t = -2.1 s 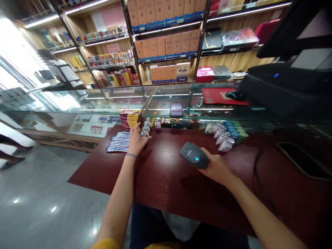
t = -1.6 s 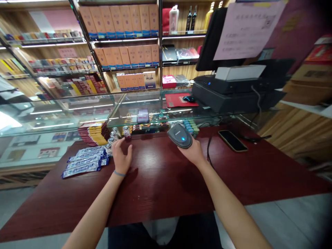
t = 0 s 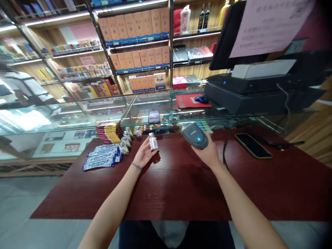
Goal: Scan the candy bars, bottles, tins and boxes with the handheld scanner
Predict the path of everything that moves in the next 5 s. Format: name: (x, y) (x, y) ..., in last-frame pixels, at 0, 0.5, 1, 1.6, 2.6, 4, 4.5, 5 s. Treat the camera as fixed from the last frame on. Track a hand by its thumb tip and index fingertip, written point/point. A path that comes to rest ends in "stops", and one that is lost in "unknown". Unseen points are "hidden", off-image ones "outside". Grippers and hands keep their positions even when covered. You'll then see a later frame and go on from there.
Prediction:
gray handheld barcode scanner: (195, 136) (172, 160) (174, 157) (177, 153) (177, 152) (228, 127) (200, 135) (172, 159)
small pink candy bottle: (153, 142) (146, 142) (145, 141) (137, 136) stops
small pink candy bottle: (195, 137) (195, 137) (195, 137) (195, 137) (195, 137) (189, 137) (152, 142) (145, 141)
left hand: (151, 142)/(151, 136) (143, 143)/(145, 135) (143, 140)/(141, 135) (141, 139)/(135, 132) (142, 136)/(132, 128) (192, 142)/(188, 133) (149, 143)/(148, 135) (142, 142)/(142, 135)
right hand: (192, 144)/(197, 134) (178, 165)/(174, 158) unknown

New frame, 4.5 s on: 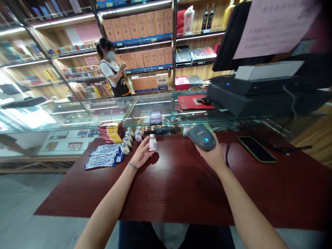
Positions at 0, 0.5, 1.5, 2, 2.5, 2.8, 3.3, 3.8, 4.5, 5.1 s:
gray handheld barcode scanner: (202, 137) (173, 161) (177, 157) (176, 157) (177, 156) (177, 156) (199, 137) (224, 133) (222, 132) (193, 141)
small pink candy bottle: (153, 143) (147, 142) (138, 140) stops
small yellow candy bottle: (186, 131) (186, 131) (186, 131) (186, 131) (186, 131) (186, 131) (186, 131) (186, 131) (187, 130) (152, 146)
left hand: (150, 144)/(149, 136) (143, 143)/(144, 136) (142, 145)/(136, 137) (143, 144)/(137, 136) (144, 145)/(136, 135) (144, 144)/(136, 136) (165, 141)/(162, 134) (196, 139)/(192, 128) (189, 133)/(188, 126) (150, 144)/(149, 136)
right hand: (196, 145)/(201, 136) (179, 167)/(175, 157) (179, 163)/(177, 153) (179, 163)/(177, 154) (179, 164)/(177, 153) (180, 163)/(177, 153) (199, 147)/(200, 137) (218, 141)/(220, 140) (217, 140)/(218, 138) (191, 151)/(194, 139)

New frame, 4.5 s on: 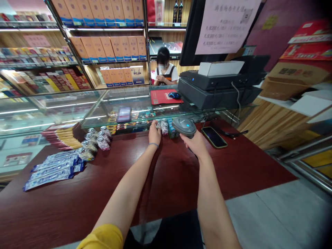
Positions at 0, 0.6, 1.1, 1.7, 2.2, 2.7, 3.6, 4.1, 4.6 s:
gray handheld barcode scanner: (184, 126) (159, 138) (136, 168) (140, 159) (141, 158) (140, 159) (171, 129) (176, 128) (181, 126)
small yellow candy bottle: (158, 126) (118, 147) (108, 153) (89, 147) (80, 163) stops
small pink candy bottle: (165, 129) (165, 129) (165, 129) (165, 129) (165, 129) (165, 129) (165, 129) (165, 129) (155, 131)
left hand: (159, 128)/(158, 122) (113, 146)/(114, 136) (102, 148)/(108, 141) (88, 151)/(82, 140) (84, 165)/(75, 159) (84, 164)/(74, 155) (141, 141)/(138, 131) (166, 135)/(164, 123) (159, 134)/(152, 127)
right hand: (180, 134)/(182, 132) (157, 148)/(159, 135) (143, 172)/(139, 166) (144, 165)/(140, 156) (144, 165)/(142, 155) (144, 165)/(141, 155) (168, 138)/(171, 129) unknown

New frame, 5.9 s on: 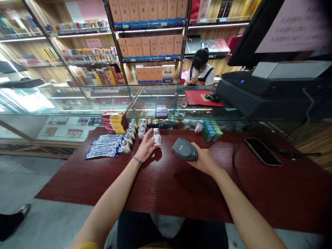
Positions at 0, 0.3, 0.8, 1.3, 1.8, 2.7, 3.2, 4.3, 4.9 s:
gray handheld barcode scanner: (185, 149) (191, 145) (193, 143) (192, 144) (195, 141) (235, 130) (230, 131) (181, 157) (187, 148)
small pink candy bottle: (157, 138) (149, 132) (141, 140) stops
small pink candy bottle: (199, 127) (199, 127) (199, 127) (199, 127) (199, 127) (201, 127) (186, 129) (156, 143) (131, 139)
left hand: (155, 138)/(152, 129) (151, 135)/(144, 125) (145, 141)/(140, 134) (143, 143)/(140, 135) (151, 141)/(143, 133) (202, 131)/(202, 121) (189, 131)/(184, 121) (153, 141)/(155, 132) (137, 141)/(130, 132)
right hand: (187, 158)/(186, 148) (191, 152)/(192, 144) (193, 152)/(194, 142) (192, 153)/(193, 144) (194, 150)/(196, 141) (227, 136)/(230, 132) (221, 137)/(225, 132) (185, 164)/(181, 154) (188, 155)/(189, 147)

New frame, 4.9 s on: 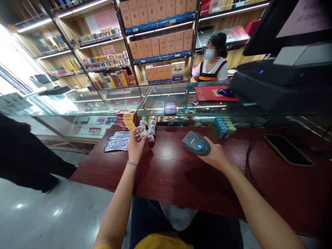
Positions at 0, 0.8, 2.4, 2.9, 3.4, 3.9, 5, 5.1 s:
gray handheld barcode scanner: (196, 143) (195, 144) (278, 123) (280, 124) (229, 130) (193, 150) (201, 141) (201, 141)
small pink candy bottle: (142, 134) (148, 142) stops
small blue-green mint tin: (224, 132) (224, 132) (224, 132) (222, 132) (175, 133) (169, 134) (164, 122) (164, 122)
left hand: (147, 136)/(140, 128) (149, 145)/(147, 136) (222, 137)/(221, 124) (223, 136)/(223, 129) (175, 131)/(174, 125) (167, 132)/(168, 127) (166, 124)/(164, 121) (166, 124)/(164, 121)
right hand: (196, 150)/(198, 143) (196, 151)/(197, 143) (262, 129)/(264, 134) (261, 129)/(263, 135) (222, 138)/(226, 129) (198, 157)/(197, 151) (204, 149)/(202, 138) (204, 149)/(203, 138)

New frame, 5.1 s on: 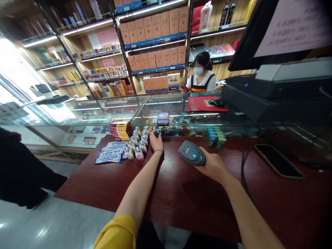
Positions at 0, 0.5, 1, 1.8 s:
gray handheld barcode scanner: (192, 153) (192, 154) (195, 150) (247, 135)
left hand: (160, 134)/(157, 131) (158, 133)/(155, 129) (165, 136)/(157, 129) (213, 144)/(214, 133)
right hand: (195, 161)/(193, 149) (195, 161)/(193, 153) (197, 158)/(197, 150) (236, 142)/(240, 137)

